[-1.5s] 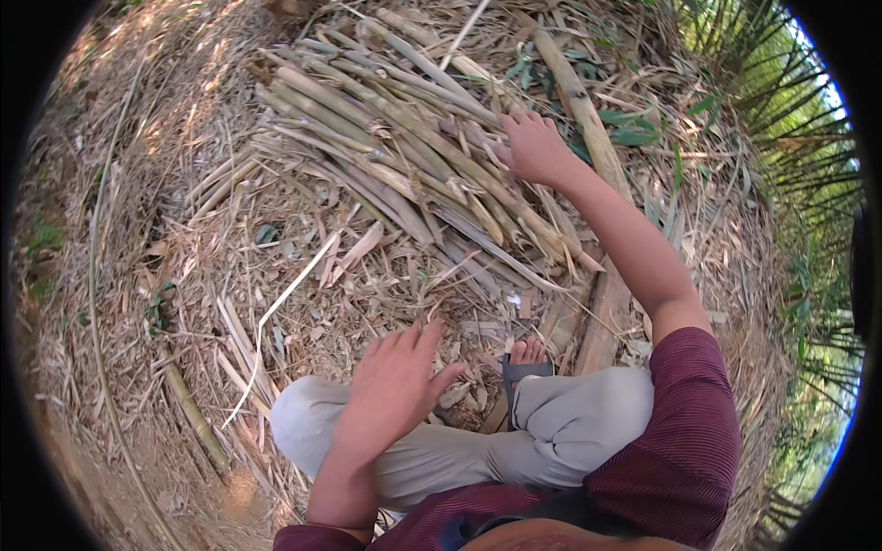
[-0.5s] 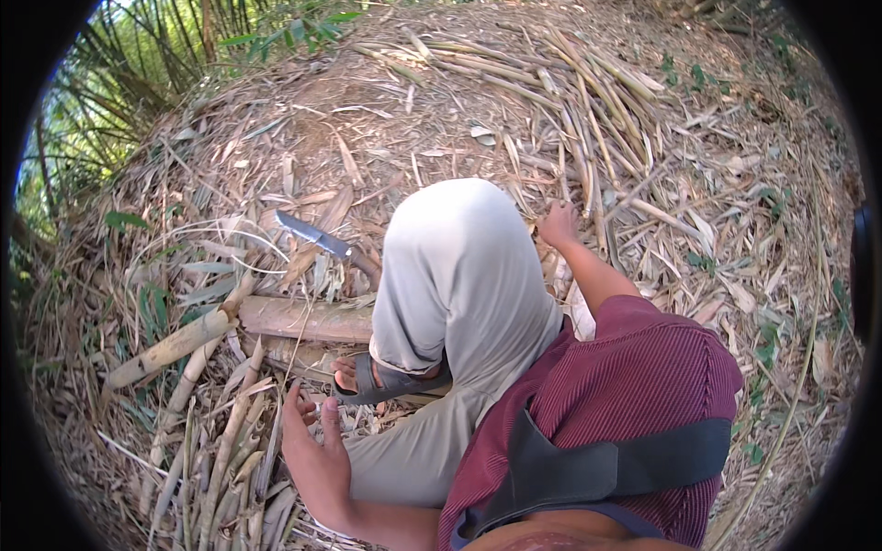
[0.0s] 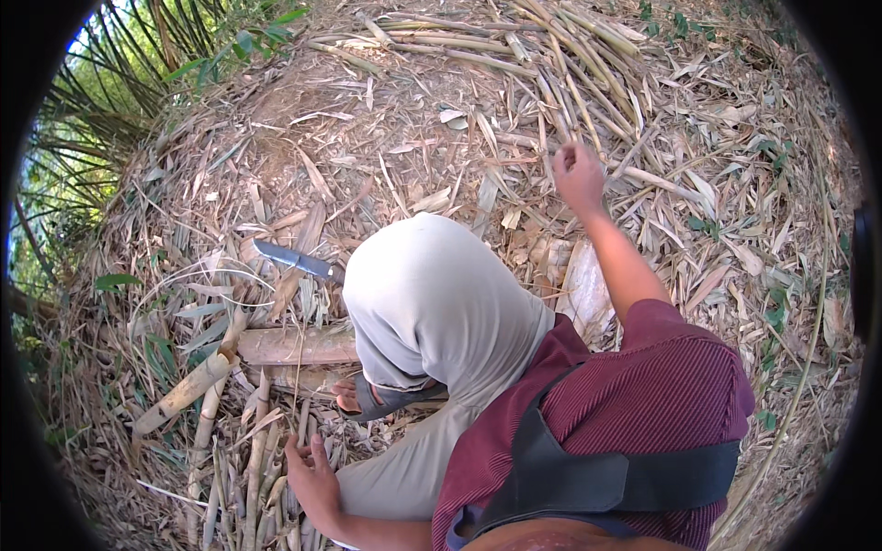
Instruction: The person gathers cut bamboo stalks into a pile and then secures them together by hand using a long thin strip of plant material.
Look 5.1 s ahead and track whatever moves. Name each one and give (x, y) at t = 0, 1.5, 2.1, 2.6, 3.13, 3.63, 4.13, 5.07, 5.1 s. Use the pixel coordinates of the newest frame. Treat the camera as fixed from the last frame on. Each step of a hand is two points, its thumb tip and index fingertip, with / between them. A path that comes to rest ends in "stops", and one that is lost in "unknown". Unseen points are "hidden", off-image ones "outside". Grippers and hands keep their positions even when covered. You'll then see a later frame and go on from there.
handful of three bamboo stalks: (562, 103) (552, 102) outside (54, 401) hidden outside (256, 540) hidden hidden
left hand: (315, 439)/(293, 438) (315, 436)/(296, 432) (318, 426)/(297, 420) (322, 433)/(301, 425) (330, 421)/(312, 421) (329, 435)/(309, 434) (321, 492)/(318, 492) (341, 505)/(338, 509) (341, 503)/(338, 506)
right hand: (560, 152)/(566, 151) (555, 131)/(547, 135) outside unknown

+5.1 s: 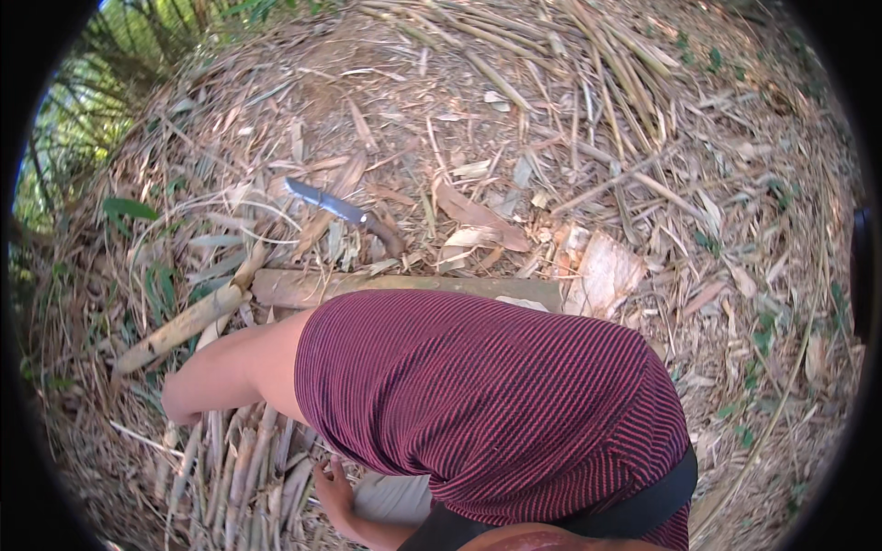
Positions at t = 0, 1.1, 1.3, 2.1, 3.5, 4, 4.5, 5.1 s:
grey-green bamboo stalk: hidden (194, 433) (194, 458) (186, 467) stops
long thin pale bamboo strip: (409, 535) (409, 535) (409, 535) (409, 535) outside outside outside outside
left hand: (334, 459)/(328, 464) (349, 472)/(343, 485) (332, 496)/(320, 499) (439, 546)/(441, 525) outside outside outside outside
right hand: (202, 408)/(196, 403) (188, 420)/(190, 413) (214, 507)/(214, 501) (268, 523)/(264, 518) (160, 440)/(160, 413) (162, 437)/(160, 423) (171, 450)/(157, 435) (126, 430)/(123, 431)

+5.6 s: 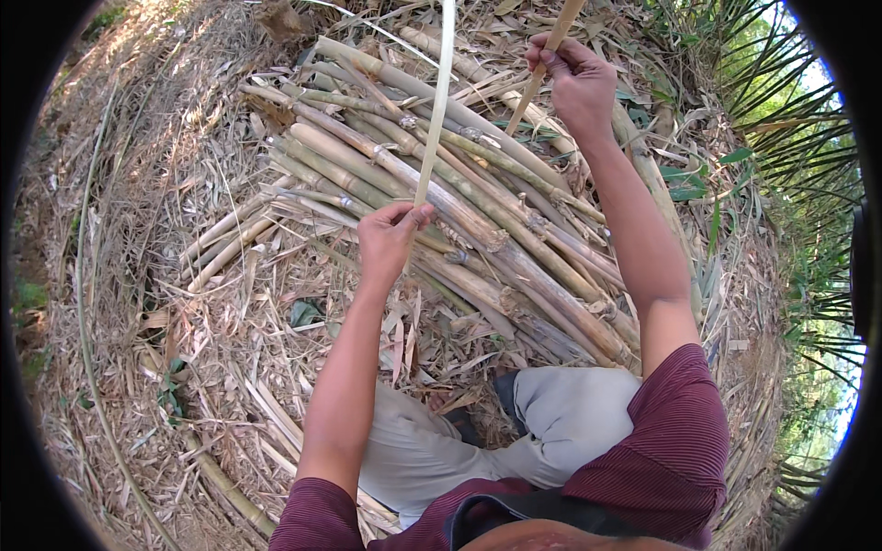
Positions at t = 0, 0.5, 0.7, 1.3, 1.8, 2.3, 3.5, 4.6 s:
long thin pale bamboo strip: (420, 200) (442, 201) (433, 193) (448, 183) (454, 185) (458, 159) (501, 177) (493, 187)
left hand: (427, 206)/(427, 210) (443, 219)/(435, 222) (439, 217)/(432, 218) (462, 207)/(447, 191) (450, 192)/(448, 188) (453, 164)/(453, 159) (493, 198)/(489, 204) (469, 168)/(465, 164)
right hand: (543, 52)/(533, 39) (445, 148)/(408, 145) (413, 189)/(377, 179) (418, 235)/(389, 221) (456, 170)/(453, 154) (476, 152)/(485, 155) (488, 245)/(494, 246) (501, 215)/(528, 206)

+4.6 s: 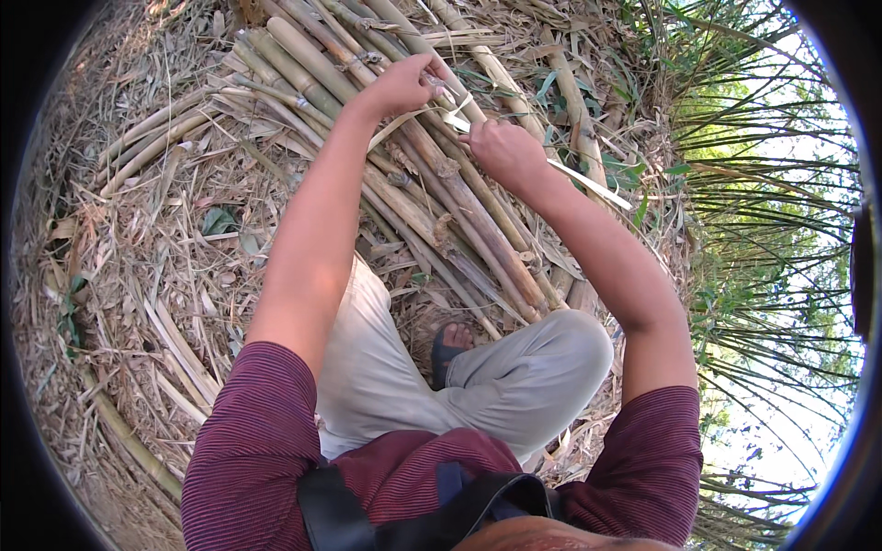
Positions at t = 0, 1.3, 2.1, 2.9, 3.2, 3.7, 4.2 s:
bundle of cut bamboo stalks: (407, 152) (407, 152) (407, 152) (382, 119) (369, 104) (373, 101) (364, 101)
long thin pale bamboo strip: (455, 117) (440, 141) (399, 128) (408, 94) (398, 85) (428, 86) (385, 66)
left hand: (443, 90)/(439, 86) (386, 163)/(390, 236) (386, 139)/(349, 149) (314, 64)/(302, 84) (311, 58)/(295, 73) (378, 46)/(358, 60) (322, 15)/(313, 30)
right hand: (463, 139)/(489, 139) (443, 148)/(423, 161) (377, 304)/(347, 320) (376, 119)/(373, 118) (364, 107)/(363, 105) (383, 109)/(390, 103) (339, 98)/(345, 96)

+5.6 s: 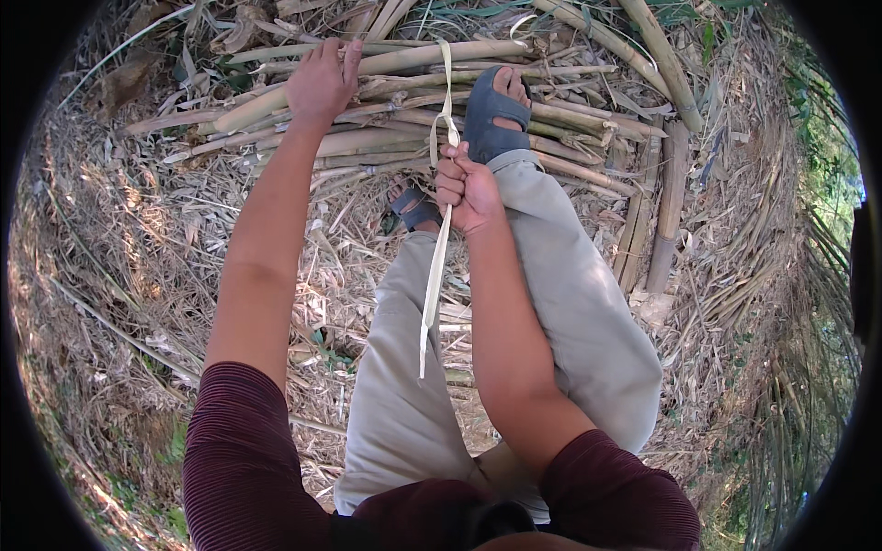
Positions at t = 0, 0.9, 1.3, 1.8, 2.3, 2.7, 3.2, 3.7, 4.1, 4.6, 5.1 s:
bundle of cut bamboo stalks: (413, 107) (430, 103) (419, 92) (419, 84) (415, 85) (424, 82) (432, 82) (424, 83) (425, 83) (426, 90) (417, 95)
long thin pale bamboo strip: (452, 138) (452, 130) (452, 121) (455, 119) (455, 115) (452, 110) (455, 115) (449, 115) (447, 108) (458, 115) (454, 132)
left hand: (360, 46)/(343, 50) (362, 46)/(337, 53) (363, 25)/(348, 13) (371, 81)/(350, 63) (360, 20)/(343, 7) (388, 27)/(372, 11) (384, 51)/(387, 32) (456, 96)/(468, 125) (454, 93)/(453, 109) (458, 100)/(478, 116) (363, 73)/(370, 53)
right hand: (460, 148)/(453, 158) (463, 141)/(448, 160) (465, 132)/(452, 144) (467, 131)/(454, 142) (467, 126)/(455, 138) (459, 120)/(443, 132) (465, 129)/(457, 137) (459, 130)/(457, 133) (457, 148)/(481, 141) (463, 194)/(457, 188) (441, 186)/(435, 168)

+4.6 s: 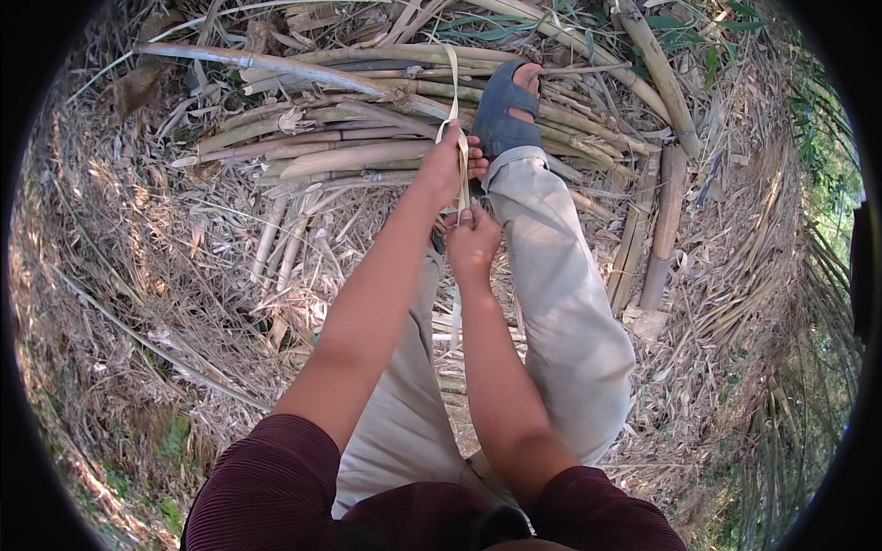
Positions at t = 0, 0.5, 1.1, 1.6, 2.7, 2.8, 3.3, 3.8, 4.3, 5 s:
bundle of cut bamboo stalks: (427, 117) (418, 124) (448, 138) (441, 155) (508, 171) (508, 172) (528, 214) (504, 171) (507, 159) (511, 152)
long thin pale bamboo strip: (458, 142) (453, 160) (488, 172) (463, 185) (452, 191) (454, 193) (451, 268) (474, 193) (505, 161) (440, 159)
left hand: (458, 126)/(477, 143) (367, 99)/(375, 80) (354, 150)/(355, 134) (436, 182)/(460, 209) (449, 191)/(438, 213) (448, 198)/(437, 219) (441, 286)/(416, 313) (475, 194)/(465, 214) (506, 166)/(504, 175) (432, 165)/(432, 177)
right hand: (460, 218)/(455, 212) (439, 210)/(434, 193) (480, 192)/(481, 180) (451, 223)/(447, 207) (487, 297)/(479, 294) (485, 297)/(477, 295) (469, 291)/(461, 289) (465, 281)/(459, 279) (476, 279)/(468, 277) (567, 342)/(560, 340)

